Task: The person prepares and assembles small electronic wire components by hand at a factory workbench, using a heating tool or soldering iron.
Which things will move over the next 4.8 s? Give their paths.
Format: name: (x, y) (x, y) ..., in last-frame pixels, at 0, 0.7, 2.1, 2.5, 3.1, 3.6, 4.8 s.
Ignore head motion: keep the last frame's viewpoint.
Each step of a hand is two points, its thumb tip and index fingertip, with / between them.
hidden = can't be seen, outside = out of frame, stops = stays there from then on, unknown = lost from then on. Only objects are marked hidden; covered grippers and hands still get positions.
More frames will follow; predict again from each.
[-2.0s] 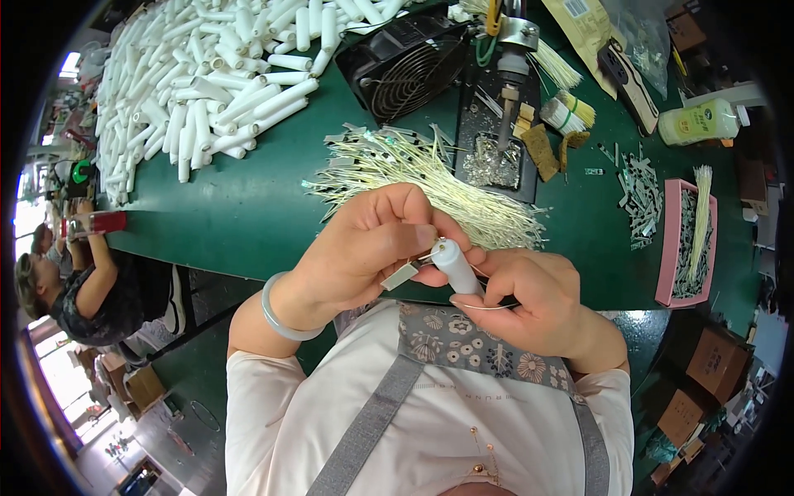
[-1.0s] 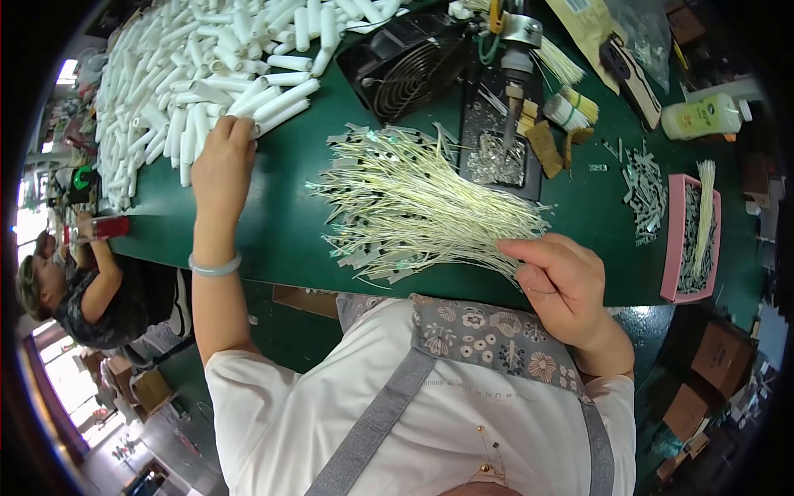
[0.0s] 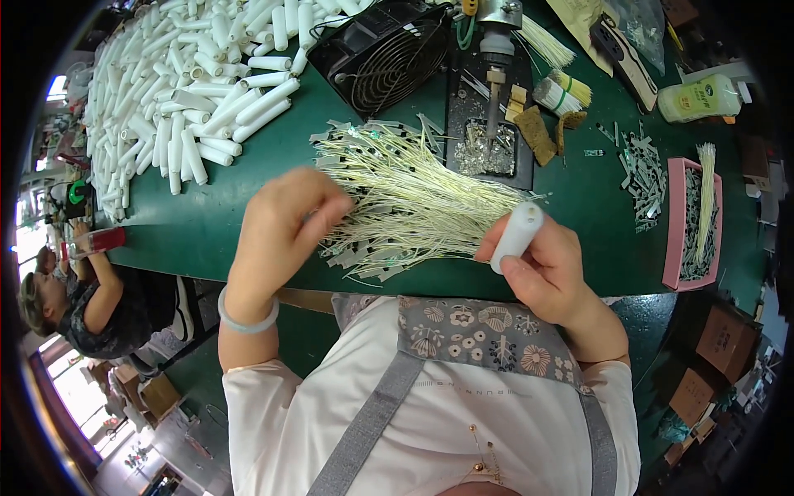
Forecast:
white plastic tube: (516, 238) (495, 242) (503, 240) (499, 240) (498, 242) (565, 221) (501, 234)
wire lead with small circuit board: hidden hidden (297, 194) (304, 195) (296, 204) (228, 237) (453, 226)
left hand: (344, 214)/(341, 207) (352, 166)/(362, 149) (307, 199)/(307, 187) (304, 205)/(309, 186) (288, 209)/(303, 191) (203, 249)/(200, 228) (444, 206)/(445, 210)
right hand: (494, 264)/(490, 238) (483, 272)/(484, 240) (474, 259)/(488, 228) (474, 258)/(485, 227) (474, 256)/(483, 228) (520, 234)/(533, 214) (482, 247)/(484, 227)

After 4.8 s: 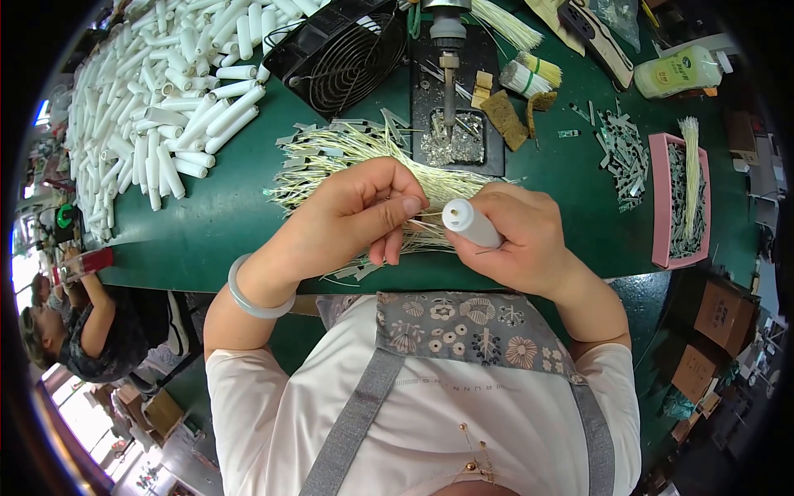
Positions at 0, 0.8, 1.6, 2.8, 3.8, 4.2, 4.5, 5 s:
white plastic tube: (471, 223) (477, 227) (493, 209) (479, 213) (460, 233) (457, 222) (454, 204) (458, 194)
wire lead with small circuit board: (423, 219) (429, 221) (429, 228) (439, 225) (441, 248) (436, 208) (433, 189) (439, 176)
thin solder wire: (486, 252) (487, 258) (500, 234) hidden hidden hidden (501, 211) (478, 171)
left hand: (412, 200)/(414, 204) (419, 192)/(424, 191) (419, 205)/(418, 203) (419, 233)/(415, 217) (433, 206)/(424, 205) (432, 188)/(429, 191) (428, 170)/(428, 177) (432, 156)/(435, 164)
right hand: (455, 238)/(455, 218) (450, 242)/(458, 232) (461, 230)/(471, 209) (465, 242)/(463, 216) (456, 254)/(475, 231) (460, 249)/(481, 225) (501, 218)/(496, 218) (476, 178)/(488, 171)

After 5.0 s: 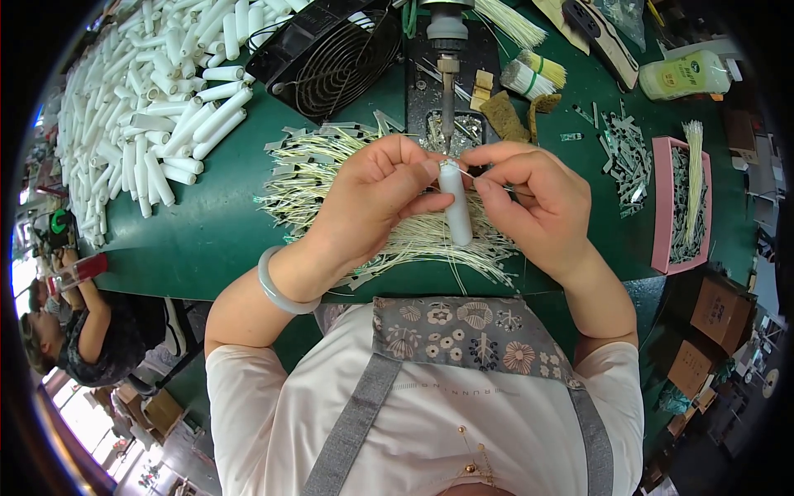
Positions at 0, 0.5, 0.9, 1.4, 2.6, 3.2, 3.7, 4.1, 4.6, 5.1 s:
white plastic tube: (455, 203) (455, 200) (454, 197) (446, 209) (447, 240) (444, 245) (448, 221) (448, 211) (449, 205) (451, 198)
wire lead with small circuit board: (435, 184) (435, 179) (434, 178) (430, 187) (406, 252) (394, 246) (407, 221) (405, 212) (406, 204) (408, 195)
thin solder wire: (478, 180) (476, 172) (475, 172) (491, 208) (466, 275) (473, 237) (479, 202) (475, 189) (474, 179) (475, 172)
left hand: (429, 162)/(431, 171) (430, 154)/(432, 163) (429, 153)/(434, 160) (426, 171)/(423, 177) (418, 220)/(414, 214) (429, 216)/(413, 219) (431, 189)/(419, 194) (427, 179)/(418, 184) (425, 170)/(420, 174) (428, 163)/(421, 168)
right hand: (475, 188)/(488, 180) (482, 176)/(484, 172) (482, 174)/(488, 171) (474, 211)/(503, 200) (450, 270)/(488, 263) (465, 262)/(492, 249) (479, 208)/(489, 204) (477, 197)/(487, 192) (479, 186)/(485, 184) (479, 179)/(485, 174)

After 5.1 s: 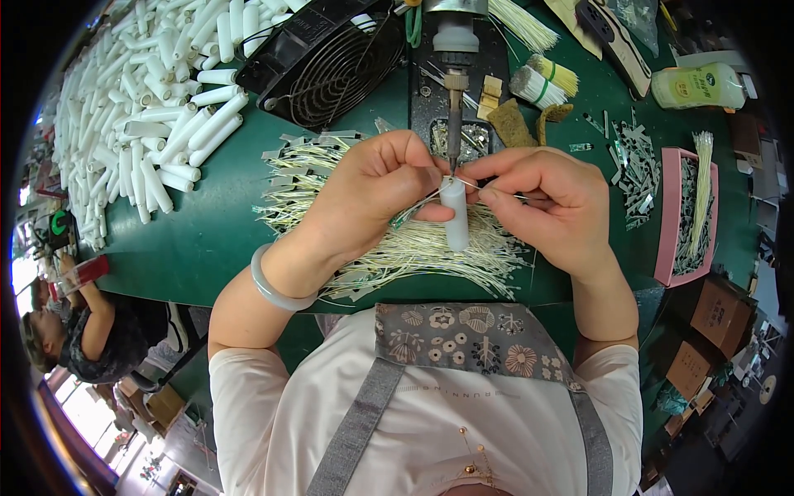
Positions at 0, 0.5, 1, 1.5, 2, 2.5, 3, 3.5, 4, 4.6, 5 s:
white plastic tube: (455, 215) (456, 217) (455, 216) (451, 239) (426, 275) (224, 342) hidden hidden hidden hidden hidden
white plastic tube: (216, 140) (216, 140) (216, 140) (216, 140) (216, 140) (216, 140) (221, 133) (236, 166) (401, 294) (480, 262) (477, 256)
wire lead with small circuit board: (411, 211) (409, 213) (409, 212) (405, 241) (372, 292) (237, 309) hidden hidden hidden hidden hidden
thin solder wire: (480, 188) (481, 190) (479, 187) (500, 245) (459, 308) (479, 306) hidden hidden hidden hidden hidden
left hand: (432, 177)/(425, 182) (433, 176)/(427, 182) (433, 175)/(427, 182) (426, 203)/(413, 209) (382, 248)/(374, 251) (186, 307)/(170, 299) (212, 143)/(198, 116) (224, 180)/(214, 151) (369, 307)/(364, 282) (322, 225)/(320, 211) (308, 235)/(297, 219)
right hand: (484, 196)/(491, 191) (486, 196)/(489, 191) (485, 195)/(488, 189) (480, 244)/(520, 236) (436, 300)/(482, 299) (467, 304)/(478, 293) (476, 295)/(466, 284) (459, 290)/(452, 278) (417, 304)/(401, 258) (467, 275)/(466, 249) (465, 277)/(465, 249)

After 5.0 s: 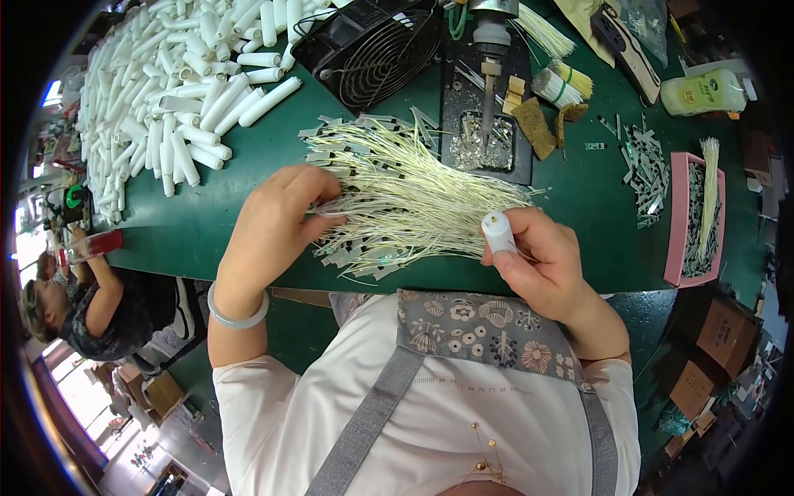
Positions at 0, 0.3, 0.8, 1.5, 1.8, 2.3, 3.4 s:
white plastic tube: (500, 237) (496, 238) (491, 241) (539, 241) (460, 266) (541, 254) (493, 312)
wire lead with small circuit board: (325, 212) (300, 220) (272, 180) (349, 252) (295, 172) (386, 202) (422, 279)
left hand: (337, 212)/(328, 194) (304, 226)/(297, 213) (247, 197)/(236, 176) (341, 221)/(334, 187) (344, 191)/(328, 143) (368, 199)/(386, 183) (440, 262)/(445, 206)

